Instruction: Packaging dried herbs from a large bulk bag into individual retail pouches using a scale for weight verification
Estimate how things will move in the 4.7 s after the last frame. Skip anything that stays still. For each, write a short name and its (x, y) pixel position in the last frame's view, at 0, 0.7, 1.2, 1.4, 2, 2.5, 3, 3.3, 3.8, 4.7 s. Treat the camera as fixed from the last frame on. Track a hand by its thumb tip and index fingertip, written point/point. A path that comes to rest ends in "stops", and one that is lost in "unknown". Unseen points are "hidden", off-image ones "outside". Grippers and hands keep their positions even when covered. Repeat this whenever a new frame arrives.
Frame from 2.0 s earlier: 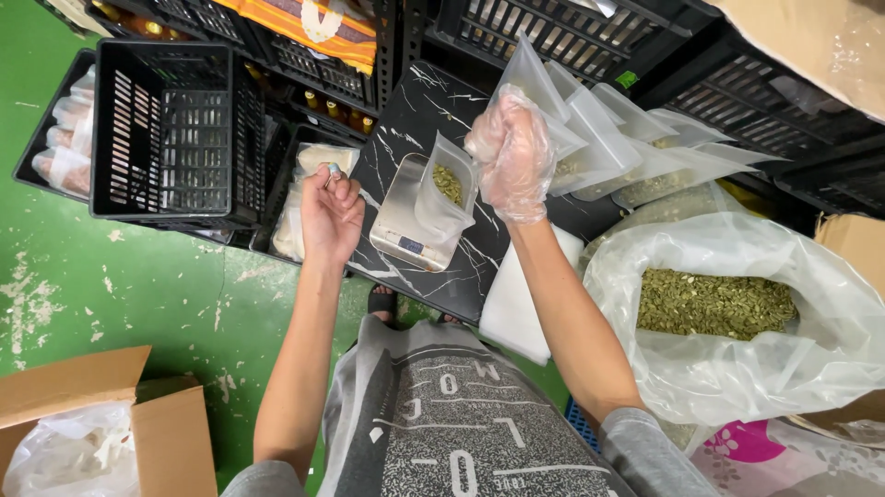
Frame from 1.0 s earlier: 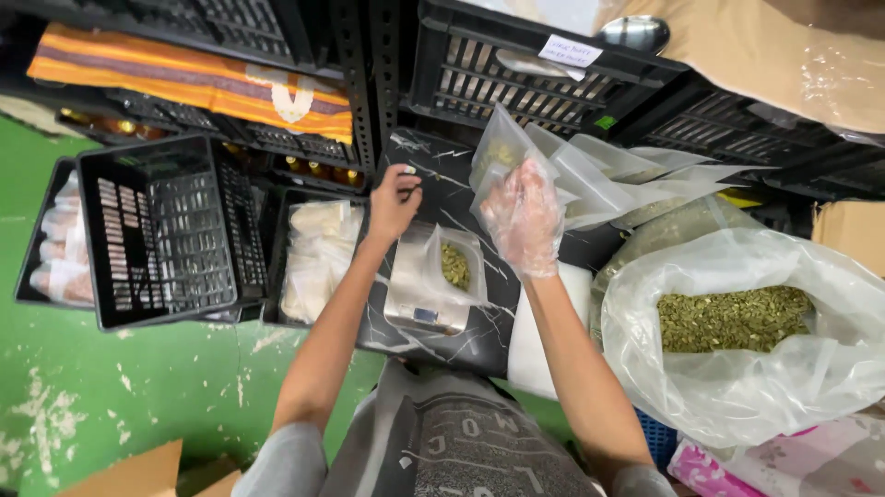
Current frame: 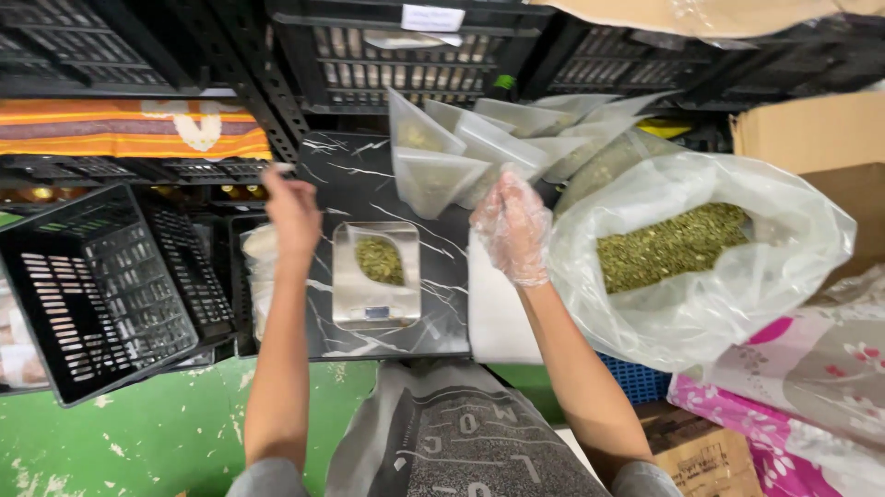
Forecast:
translucent pouch of green herbs: (379, 261) (379, 261) (379, 261) (379, 261) (380, 259) (376, 267) (379, 261) (393, 254) (459, 210) (463, 210)
left hand: (306, 195)/(285, 169) (634, 277)/(652, 249) (498, 308)/(498, 285) (358, 272)/(355, 258) (349, 237)/(324, 213) (355, 242)/(316, 216) (355, 236)/(315, 218) (356, 230)/(316, 215) (420, 191)/(390, 172) (501, 349)/(523, 313)
right hand: (498, 179)/(486, 195) (752, 230)/(735, 225) (529, 229)/(526, 211) (414, 315)/(418, 232) (408, 257)/(413, 258) (380, 260)/(395, 254) (380, 251)/(398, 259) (429, 251)/(454, 266) (508, 197)/(513, 200) (505, 262)/(499, 257)

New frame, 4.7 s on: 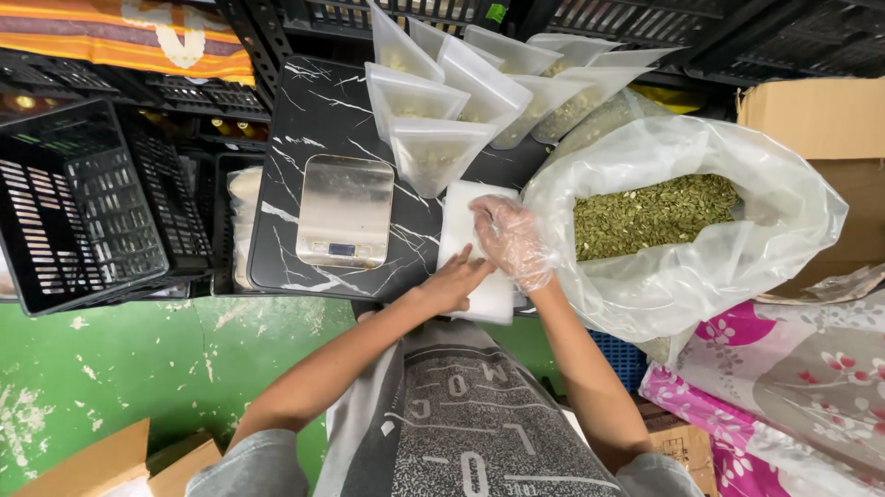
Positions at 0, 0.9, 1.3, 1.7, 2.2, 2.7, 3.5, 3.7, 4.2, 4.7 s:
translucent zip pouch: (480, 228) (477, 232) (477, 228) (470, 229) (477, 244) (500, 223) (484, 206) (490, 209) (499, 176) (531, 187)
left hand: (465, 305)/(491, 270) (458, 219)/(454, 201) (466, 211)/(440, 192) (467, 237)/(447, 210) (489, 246)/(482, 243) (493, 255)/(485, 259) (489, 236)/(482, 249) (492, 233)/(487, 241) (519, 250)/(509, 243) (546, 273)/(541, 264)
right hand: (474, 210)/(468, 204) (473, 229)/(465, 230) (459, 227)/(459, 208) (480, 229)/(474, 216) (486, 249)/(477, 222) (493, 260)/(483, 258) (501, 235)/(499, 226) (506, 231)/(499, 230) (487, 226)/(488, 227) (526, 138)/(508, 117)

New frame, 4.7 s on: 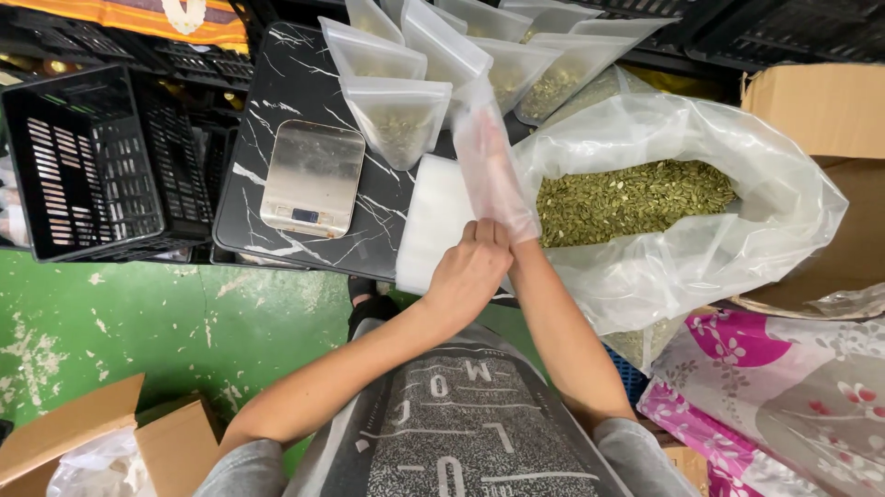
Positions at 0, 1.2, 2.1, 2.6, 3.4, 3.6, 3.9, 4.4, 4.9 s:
translucent zip pouch: (491, 163) (502, 228) (493, 196) (501, 177) (489, 173) (482, 171) (462, 168) (492, 177) (499, 180)
left hand: (500, 255)/(492, 244) (444, 182)/(431, 191) (538, 244)/(586, 197) (517, 225)/(533, 144) (514, 226)/(533, 145) (509, 222)/(534, 140) (503, 223)/(554, 149) (528, 232)/(579, 164) (534, 235)/(573, 165)
right hand: (494, 113)/(481, 91) (479, 209)/(475, 203) (568, 197)/(548, 179) (619, 111)/(633, 140) (614, 164)/(584, 169) (617, 193)/(588, 187) (607, 206)/(591, 188) (664, 188)/(641, 178) (667, 177)/(644, 186)

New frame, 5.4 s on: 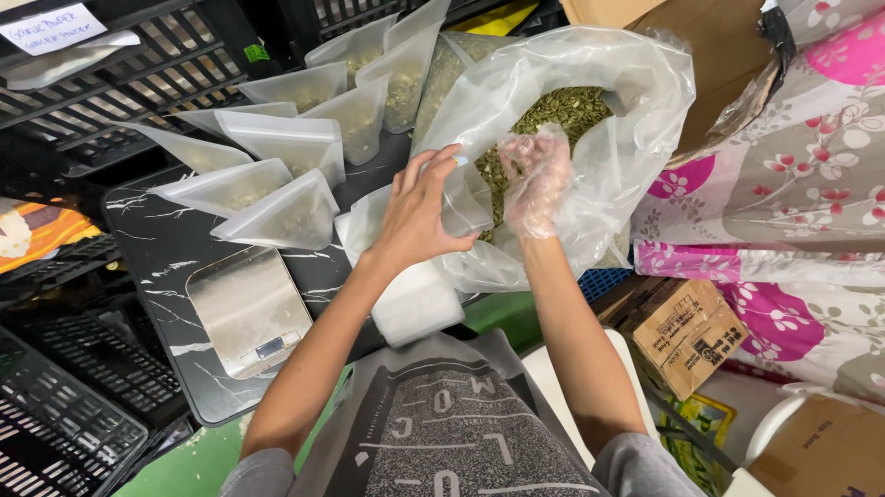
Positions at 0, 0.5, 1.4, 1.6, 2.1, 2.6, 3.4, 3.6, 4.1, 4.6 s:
translucent zip pouch: (418, 210) (408, 217) (425, 205) (419, 208) (425, 208) (409, 202) (424, 203) (428, 202) (421, 203) (399, 210)
left hand: (471, 237)/(459, 166) (438, 245)/(383, 181) (469, 235)/(445, 141) (475, 233)/(462, 141) (481, 234)/(468, 145) (440, 236)/(386, 159) (455, 230)/(429, 153) (461, 232)/(443, 149) (467, 231)/(460, 152) (436, 246)/(397, 176)
right hand: (542, 127)/(526, 125) (450, 183)/(457, 192) (539, 134)/(524, 141) (561, 124)/(543, 134) (561, 128)/(533, 150) (475, 152)/(474, 163) (513, 157)/(494, 177) (540, 134)/(521, 134) (532, 123)/(523, 157) (502, 167)/(506, 164)

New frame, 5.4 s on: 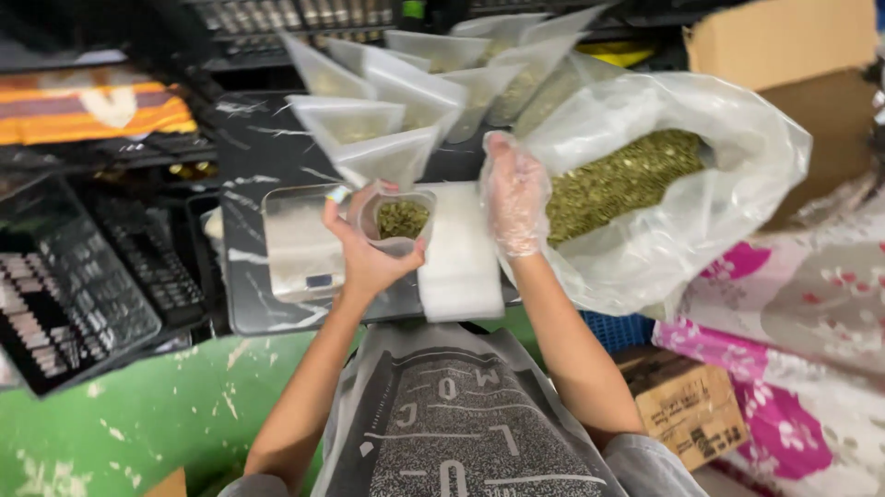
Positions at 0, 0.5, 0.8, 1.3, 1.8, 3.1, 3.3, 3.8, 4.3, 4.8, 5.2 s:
translucent zip pouch: (397, 218) (304, 217) (313, 206) (310, 212) (286, 248) (227, 258) (227, 278) (277, 233) (278, 224) stops
left hand: (432, 238)/(347, 189) (342, 248)/(230, 215) (252, 266)/(203, 243) (259, 191)/(263, 172) (215, 220)/(184, 202) (142, 231)/(120, 223) (150, 250)/(126, 224) (223, 186)/(195, 185) (230, 184)/(189, 161) (206, 221)/(212, 209) (207, 231)/(215, 224)
right hand: (498, 139)/(497, 155) (355, 174)/(364, 201) (349, 171)/(355, 192) (326, 180)/(335, 185) (326, 207)/(320, 209) (307, 218)/(293, 223) (302, 215)/(288, 238) (318, 227)/(313, 214) (295, 187)/(309, 176) (276, 180)/(288, 168) (285, 185)/(293, 173)

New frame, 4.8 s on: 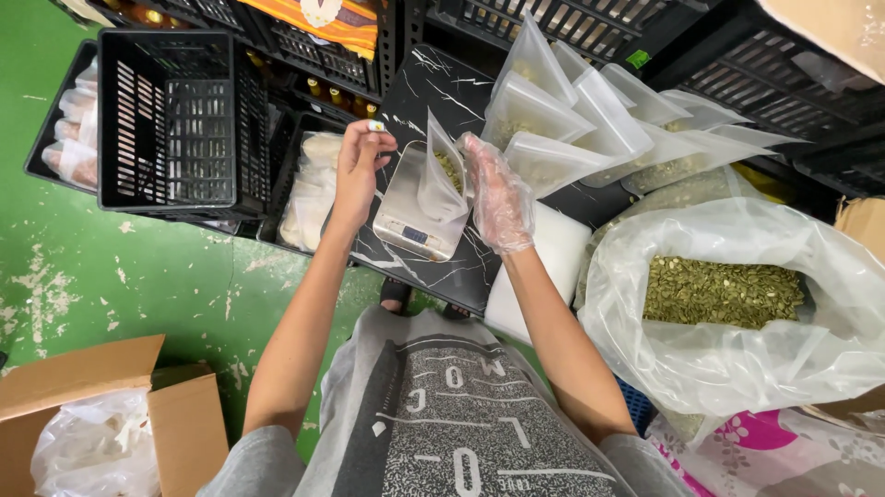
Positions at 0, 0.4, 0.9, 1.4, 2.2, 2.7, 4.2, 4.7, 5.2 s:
left hand: (370, 136)/(380, 129) (368, 144)/(377, 142) (561, 277)/(559, 271) (616, 291)/(613, 292) (579, 276)/(572, 277) (540, 278)/(536, 279) (471, 217)/(414, 108) (351, 141)/(349, 127) (368, 142)/(375, 139)
right hand: (469, 133)/(470, 130) (474, 141)/(472, 136) (689, 235)/(682, 237) (637, 262)/(635, 273) (721, 274)/(715, 288) (728, 196)/(706, 232) (513, 42)/(503, 101) (537, 29)/(524, 101) (526, 35)/(516, 103)

